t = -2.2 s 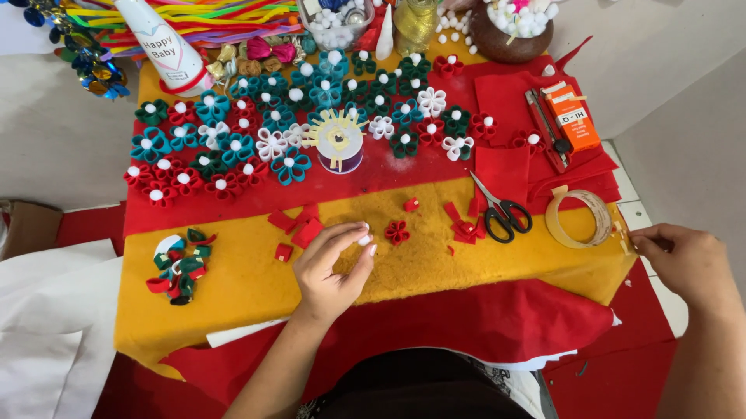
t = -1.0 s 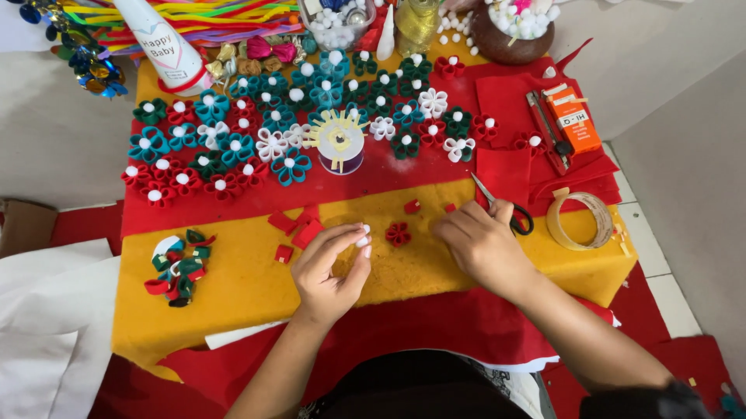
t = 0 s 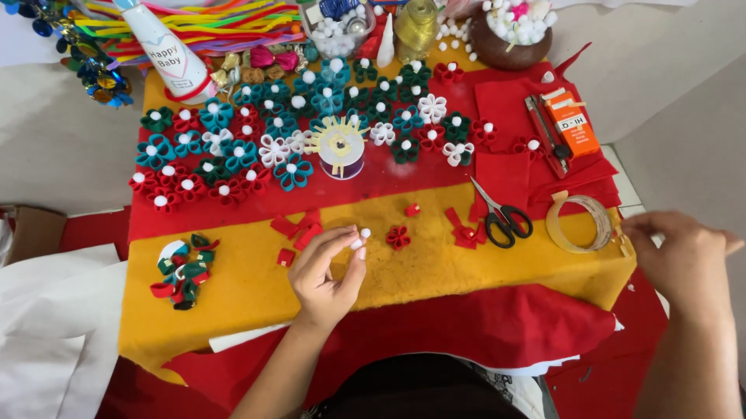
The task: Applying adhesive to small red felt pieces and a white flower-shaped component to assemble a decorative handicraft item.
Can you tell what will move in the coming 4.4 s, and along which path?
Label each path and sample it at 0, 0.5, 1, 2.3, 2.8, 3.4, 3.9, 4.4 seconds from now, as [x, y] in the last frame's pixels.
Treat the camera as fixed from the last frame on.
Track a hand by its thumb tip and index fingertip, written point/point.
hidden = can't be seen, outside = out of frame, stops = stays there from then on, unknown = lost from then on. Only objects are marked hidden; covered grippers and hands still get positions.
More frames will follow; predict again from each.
white glue bottle: [386, 45] [386, 45] [386, 45] [386, 45] [387, 54] [383, 251] [384, 256] [383, 267]
small white glue cap: [389, 20] [389, 20] [389, 20] [389, 20] [399, 109] [412, 232] [408, 235] hidden
left hand: [361, 246]/[356, 236] [367, 249]/[362, 238] [401, 273]/[404, 268] [372, 252]/[377, 239] [367, 251]/[380, 247] [374, 257]/[352, 226] [380, 261]/[368, 237] [385, 264]/[378, 244]
right hand: [638, 234]/[627, 229] [634, 240]/[629, 238] [653, 212]/[661, 227] [403, 30]/outside [403, 29]/[396, 26] [418, 229]/[410, 224] [401, 229]/[400, 235] [390, 257]/[394, 263]

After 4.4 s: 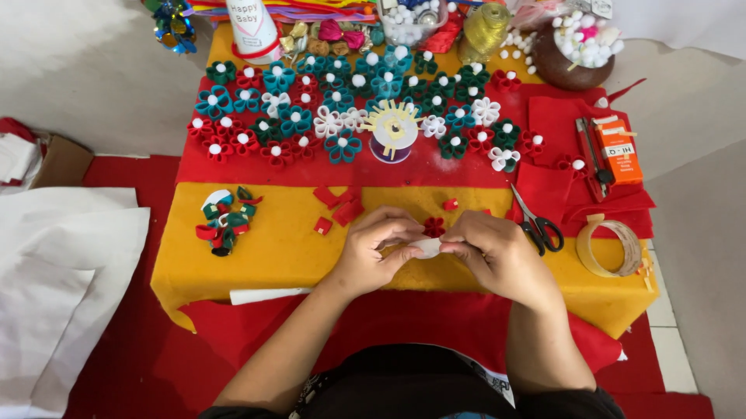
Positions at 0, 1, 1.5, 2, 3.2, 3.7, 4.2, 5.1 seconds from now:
small white glue cap: hidden hidden hidden hidden [457, 228] hidden hidden [463, 248]
right hand: [437, 239]/[439, 246] [458, 237]/[453, 241] [462, 242]/[465, 251] [463, 245]/[464, 225] [441, 233]/[451, 234] [451, 238]/[447, 239] [458, 242]/[460, 242] [466, 249]/[467, 257]

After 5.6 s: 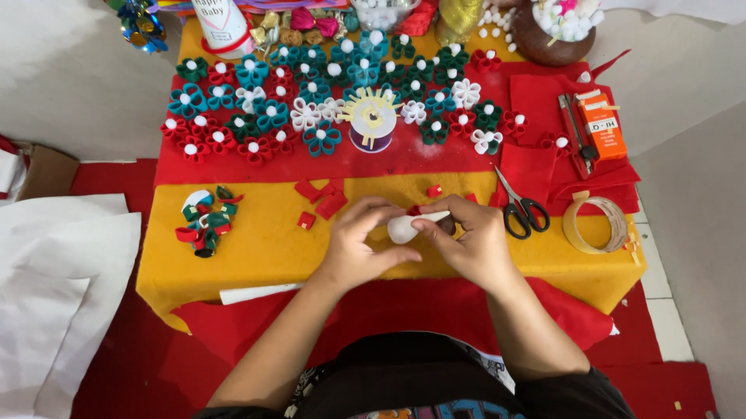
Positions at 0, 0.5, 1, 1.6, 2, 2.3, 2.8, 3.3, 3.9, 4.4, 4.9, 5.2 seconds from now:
white glue bottle: [406, 227] [403, 232] [396, 223] [398, 222] [508, 121] [498, 131] [509, 138] [494, 148] [494, 154] stops
small white glue cap: [439, 215] [439, 217] [478, 182] [463, 188] stops
white pom-pom: hidden hidden hidden hidden [398, 193] [425, 136] [420, 145] [427, 151] [434, 170] [440, 179] stops
left hand: [423, 250]/[403, 208] [405, 233]/[404, 245] [398, 231]/[400, 246] [404, 231]/[404, 213] [398, 198]/[405, 175] [432, 144]/[437, 126] [420, 153]/[422, 133] [423, 159]/[428, 145] [436, 177]/[439, 159] [442, 189]/[445, 173] stops
right hand: [415, 222]/[418, 210] [416, 224]/[413, 216] [478, 182]/[471, 178] [394, 234]/[397, 217] [501, 131]/[498, 114] [489, 137]/[493, 116] [504, 141]/[506, 122] [494, 145]/[484, 136] [487, 142]/[477, 144] [488, 145]/[475, 149] stops

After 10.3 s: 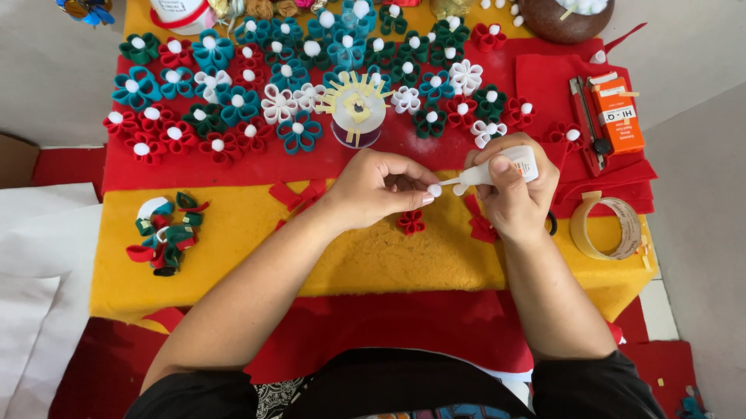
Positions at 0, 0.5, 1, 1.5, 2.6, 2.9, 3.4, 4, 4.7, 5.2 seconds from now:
white glue bottle: [500, 168] [497, 169] [498, 168] [536, 134] [544, 128] [554, 123] [569, 112] [567, 111] [568, 111] [549, 111]
white pom-pom: [435, 190] [435, 189] [434, 190] [426, 180] [418, 196] hidden hidden hidden hidden [429, 220]
left hand: [434, 201]/[438, 183] [434, 200]/[438, 182] [435, 201]/[437, 183] [426, 193]/[429, 173] [406, 204]/[405, 198] [401, 203]/[410, 214] [395, 199]/[409, 221] [400, 202]/[408, 224] [412, 225]/[421, 229] [449, 195]/[444, 171]
right hand: [495, 156]/[479, 157] [492, 157]/[475, 159] [496, 157]/[478, 158] [565, 120]/[530, 119] [565, 113]/[531, 120] [584, 110]/[548, 116] [598, 107]/[574, 105] [585, 110]/[571, 102] [587, 111]/[573, 102] [550, 124]/[547, 115]

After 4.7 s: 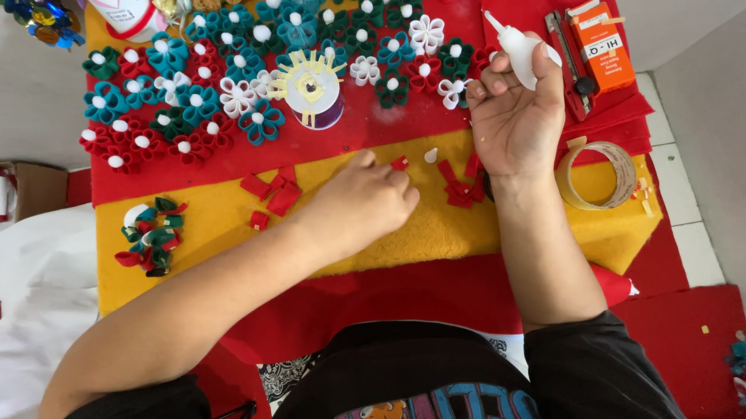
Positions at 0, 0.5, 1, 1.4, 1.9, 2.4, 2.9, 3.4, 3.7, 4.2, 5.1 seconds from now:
white glue bottle: [522, 54] [486, 58] [412, 115] [319, 58] [326, 71] [333, 70] [327, 73] [335, 73] stops
white pom-pom: hidden [382, 193] [382, 193] [377, 192] [370, 191] [369, 193] [371, 191] [372, 190] [369, 188] stops
red felt flower: [383, 196] [383, 196] [383, 196] [378, 198] [368, 196] [366, 197] [367, 200] [368, 192] [366, 191] stops
left hand: [381, 200]/[389, 203] [397, 164]/[390, 140] [413, 142]/[433, 104] [325, 78]/[337, 45] [333, 94]/[347, 59] [341, 95]/[354, 63] [334, 97]/[351, 86] [341, 100]/[356, 90] [342, 99]/[357, 88] stops
right hand: [541, 50]/[526, 43] [489, 73]/[487, 63] [423, 137]/[396, 116] [379, 198]/[373, 194] [374, 178]/[370, 175] [374, 193]/[363, 190] [375, 219]/[350, 204] [374, 213]/[356, 182] [371, 208]/[351, 174] [364, 205]/[338, 171] [355, 217]/[341, 172]

